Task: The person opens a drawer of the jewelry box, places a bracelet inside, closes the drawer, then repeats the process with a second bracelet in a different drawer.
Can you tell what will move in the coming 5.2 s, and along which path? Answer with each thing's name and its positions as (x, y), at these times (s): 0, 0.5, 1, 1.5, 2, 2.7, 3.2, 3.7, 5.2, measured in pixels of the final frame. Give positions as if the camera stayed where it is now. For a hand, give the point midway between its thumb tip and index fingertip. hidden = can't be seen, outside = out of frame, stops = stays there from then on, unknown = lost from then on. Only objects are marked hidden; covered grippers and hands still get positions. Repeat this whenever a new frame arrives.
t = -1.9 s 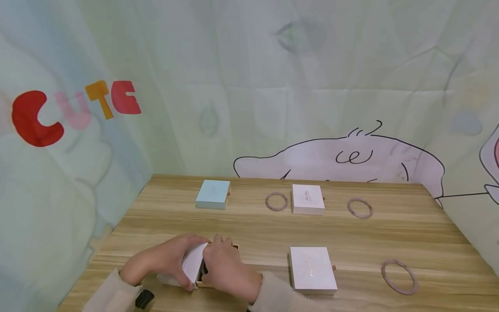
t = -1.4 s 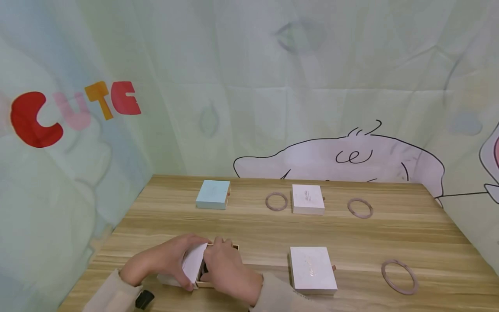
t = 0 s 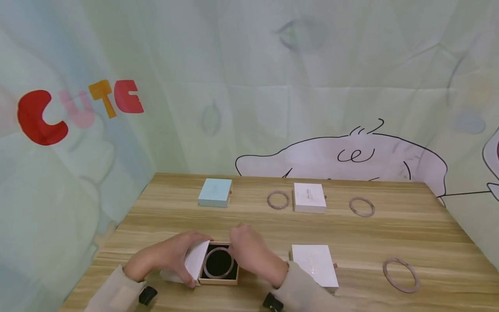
right hand: (226, 247) (234, 249) (237, 255) (235, 264) (235, 262) (231, 263) (228, 265) (226, 266) (221, 266)

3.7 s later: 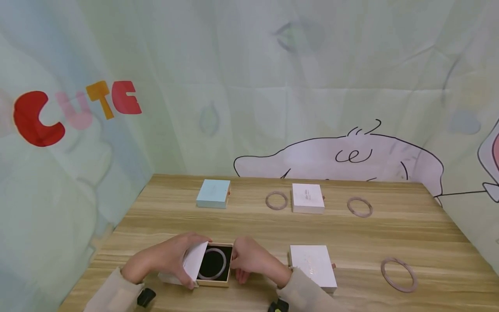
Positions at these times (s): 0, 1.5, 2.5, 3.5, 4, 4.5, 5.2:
right hand: (225, 267) (219, 267) (216, 266) (214, 266) (213, 266) (211, 265) (209, 265)

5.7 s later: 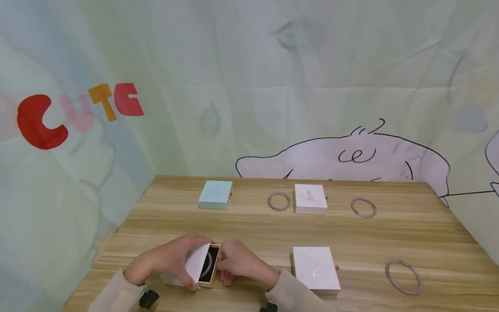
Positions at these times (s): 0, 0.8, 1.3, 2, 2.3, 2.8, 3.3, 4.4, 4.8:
right hand: (210, 266) (208, 267) (207, 266) (204, 267) (202, 266) (201, 265) (200, 266) (202, 262) (206, 243)

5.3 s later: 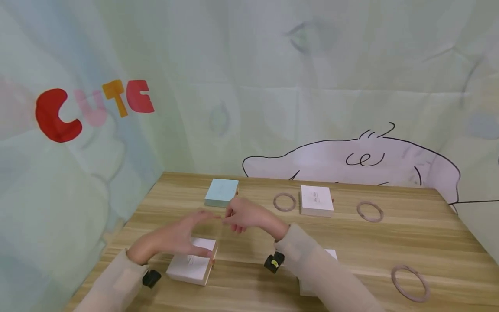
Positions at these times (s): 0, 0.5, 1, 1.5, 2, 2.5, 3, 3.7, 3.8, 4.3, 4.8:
left hand: (209, 233) (211, 216) (216, 204) (219, 194) (219, 189) (220, 189) (222, 193) stops
right hand: (217, 222) (226, 202) (232, 191) (235, 185) (233, 188) (231, 192) stops

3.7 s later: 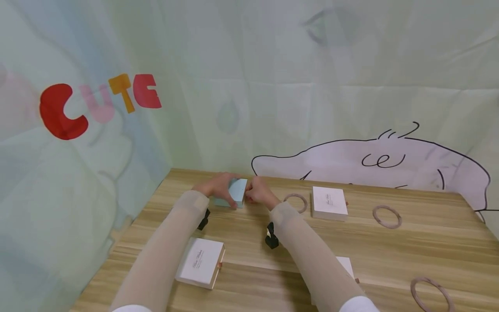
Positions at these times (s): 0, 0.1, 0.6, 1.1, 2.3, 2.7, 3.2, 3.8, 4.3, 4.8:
right hand: (238, 194) (238, 194) (239, 195) (238, 195) (241, 195) (242, 195) (244, 195) (245, 195) stops

